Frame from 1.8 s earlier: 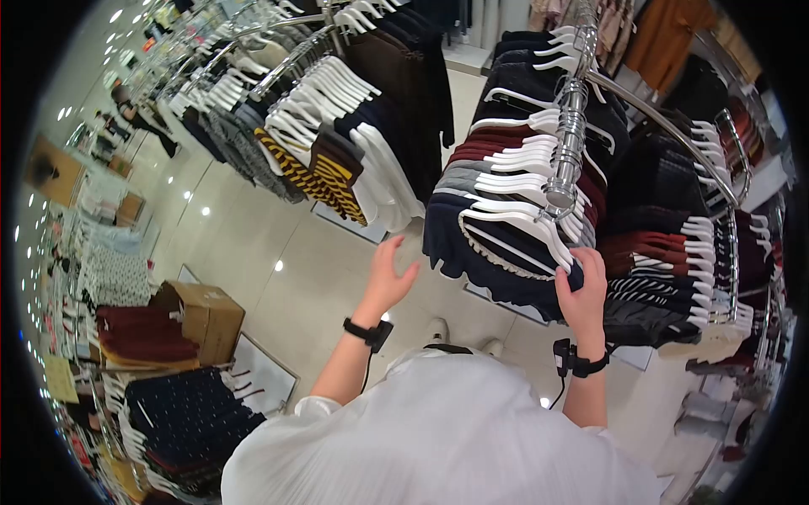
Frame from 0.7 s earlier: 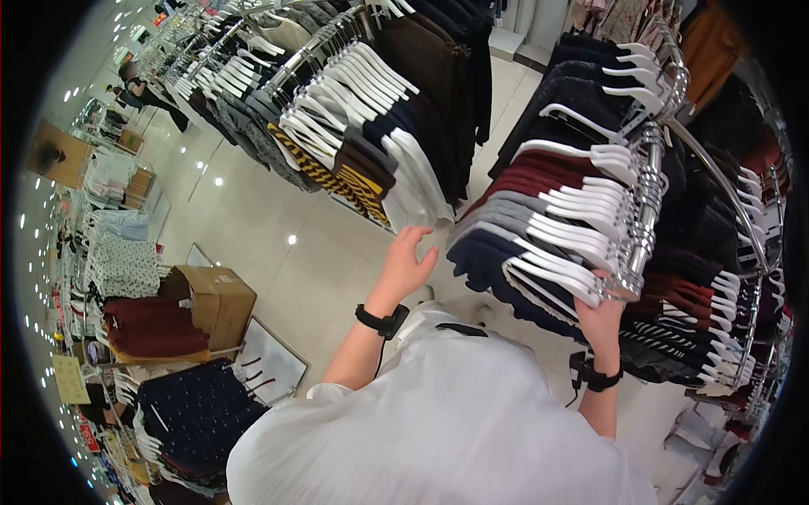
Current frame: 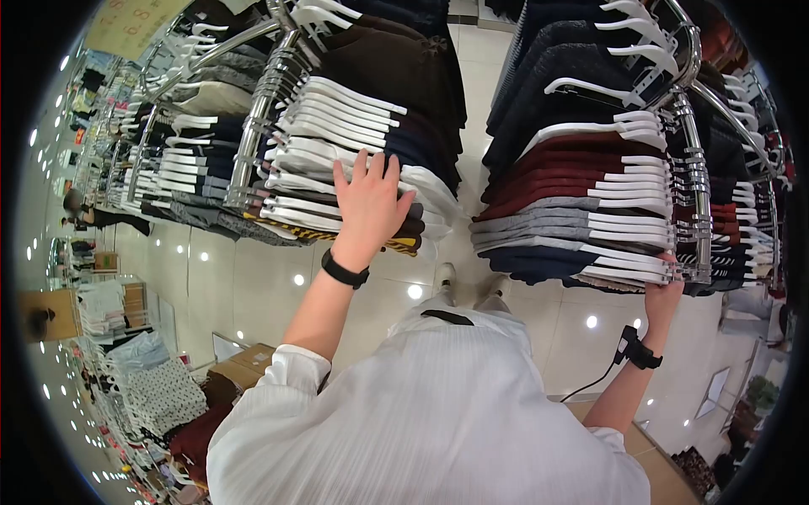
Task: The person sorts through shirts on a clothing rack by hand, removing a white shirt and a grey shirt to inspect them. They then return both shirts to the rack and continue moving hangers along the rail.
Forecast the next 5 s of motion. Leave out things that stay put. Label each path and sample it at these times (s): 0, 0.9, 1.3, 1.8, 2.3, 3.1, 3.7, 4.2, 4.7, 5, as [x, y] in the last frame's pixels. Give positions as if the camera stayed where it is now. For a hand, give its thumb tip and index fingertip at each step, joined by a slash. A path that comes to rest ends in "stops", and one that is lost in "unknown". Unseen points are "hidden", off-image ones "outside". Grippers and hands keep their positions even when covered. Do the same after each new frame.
bunch of navy and grey lace-collar tops on hangers: [571, 268] [574, 267] [575, 268] [575, 268] [575, 268] [573, 268] [571, 266] [562, 284] [582, 289] [581, 281]
left hand: [407, 192]/[393, 158] [394, 194]/[390, 159] [396, 182]/[391, 152] [397, 177]/[399, 137] [385, 200]/[404, 148] [368, 255]/[362, 226] [361, 265]/[357, 239] [367, 304]/[362, 280] [379, 333]/[375, 312] [389, 329]/[385, 305]
right hand: [653, 269]/[658, 257] [650, 272]/[656, 258] [650, 273]/[655, 258] [650, 272]/[655, 259] [650, 270]/[654, 257] [657, 263]/[666, 247] [658, 265]/[676, 259] [632, 302]/[638, 304] [664, 293]/[691, 278] [650, 266]/[662, 253]

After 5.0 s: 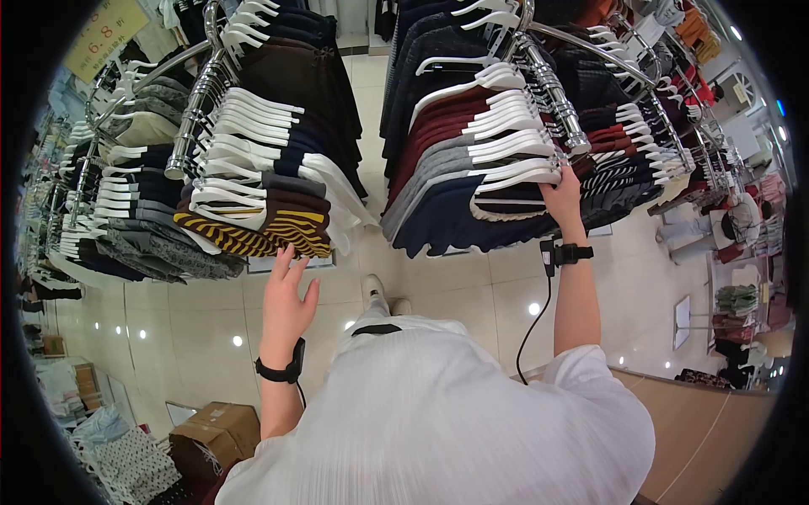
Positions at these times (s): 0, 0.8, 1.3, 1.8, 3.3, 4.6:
bunch of navy and grey lace-collar tops on hangers: [483, 212] [481, 210] [485, 212] [497, 219] [172, 333] [94, 279]
left hand: [313, 282]/[305, 259] [315, 269]/[307, 247] [319, 258]/[313, 237] [310, 260]/[301, 240] [169, 336]/[160, 323] [62, 280]/[59, 279]
right hand: [541, 177]/[548, 163] [544, 176]/[543, 175] [555, 180]/[550, 170] [568, 187]/[567, 180] [181, 326]/[168, 312] [148, 185]/[152, 177]

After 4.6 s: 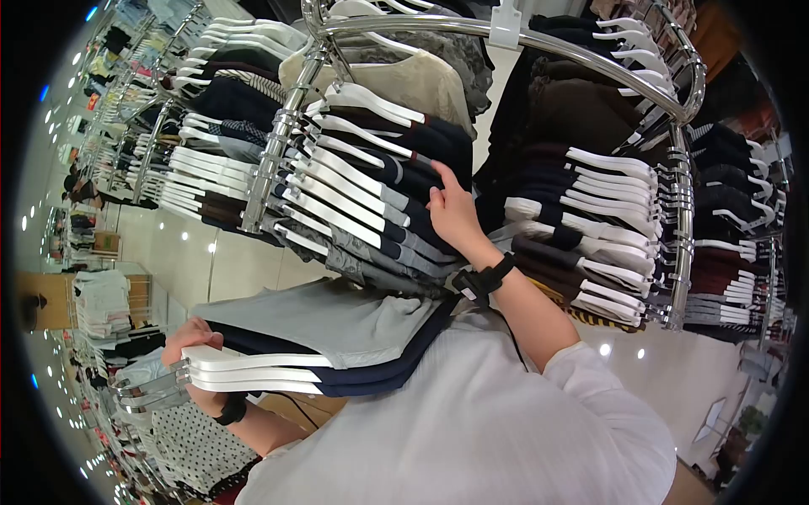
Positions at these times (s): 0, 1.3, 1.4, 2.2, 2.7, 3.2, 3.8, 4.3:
bunch of navy and grey lace-collar tops on hangers: [322, 351] [230, 328] [226, 330] [203, 351] [222, 356] [299, 336] [324, 320] [307, 327]
bunch of grey and navy maroon-trimmed tops on hangers: [417, 136] [388, 133] [390, 127] [453, 203] [563, 306] [577, 382] [560, 413] [560, 399]
left hand: [216, 340]/[207, 336] [196, 315]/[183, 312] [195, 317]/[181, 314] [191, 329]/[187, 299] [234, 298]/[228, 283] [283, 259]/[283, 253] [298, 243]/[302, 235] [293, 248]/[297, 238]
right hand: [433, 189]/[432, 173] [383, 131]/[390, 115] [385, 124]/[391, 107] [493, 250]/[509, 221] [622, 434]/[660, 409] outside outside outside

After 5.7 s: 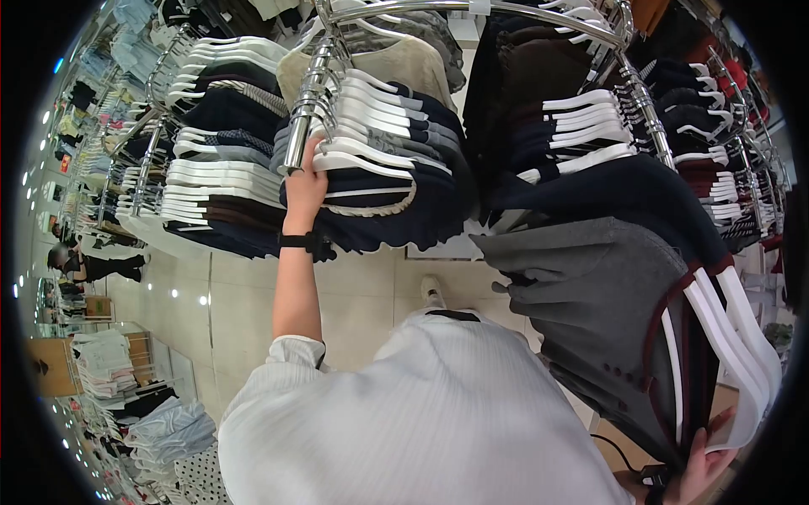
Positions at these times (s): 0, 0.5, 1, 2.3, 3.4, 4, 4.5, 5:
bunch of navy and grey lace-collar tops on hangers: [379, 199] [382, 210] [428, 216] [626, 226] stops
bunch of grey and navy maroon-trimmed tops on hangers: [617, 303] [628, 333] [664, 373] [745, 296] [742, 265] [735, 254] [723, 244] [707, 239]
left hand: [321, 162]/[323, 138] [309, 162]/[309, 135] [418, 218]/[402, 227] [740, 273]/[751, 249] [744, 269]/[744, 260] [740, 256]/[734, 243] [729, 247]/[721, 230] [708, 221]/[711, 216]
right hand: [704, 431]/[733, 408] [702, 445]/[729, 422] [690, 455]/[714, 435] [749, 340]/[752, 322] [751, 271]/[752, 255] [748, 252]/[747, 243] [736, 240]/[734, 232] [732, 233]/[730, 226]

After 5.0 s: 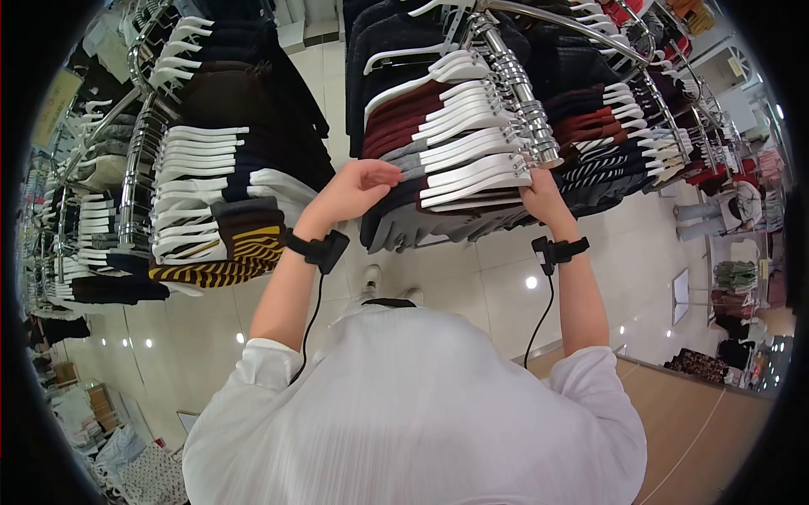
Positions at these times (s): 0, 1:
left hand: [387, 191]/[401, 178] [383, 213]/[382, 200]
right hand: [520, 184]/[512, 174] [528, 170]/[534, 155]

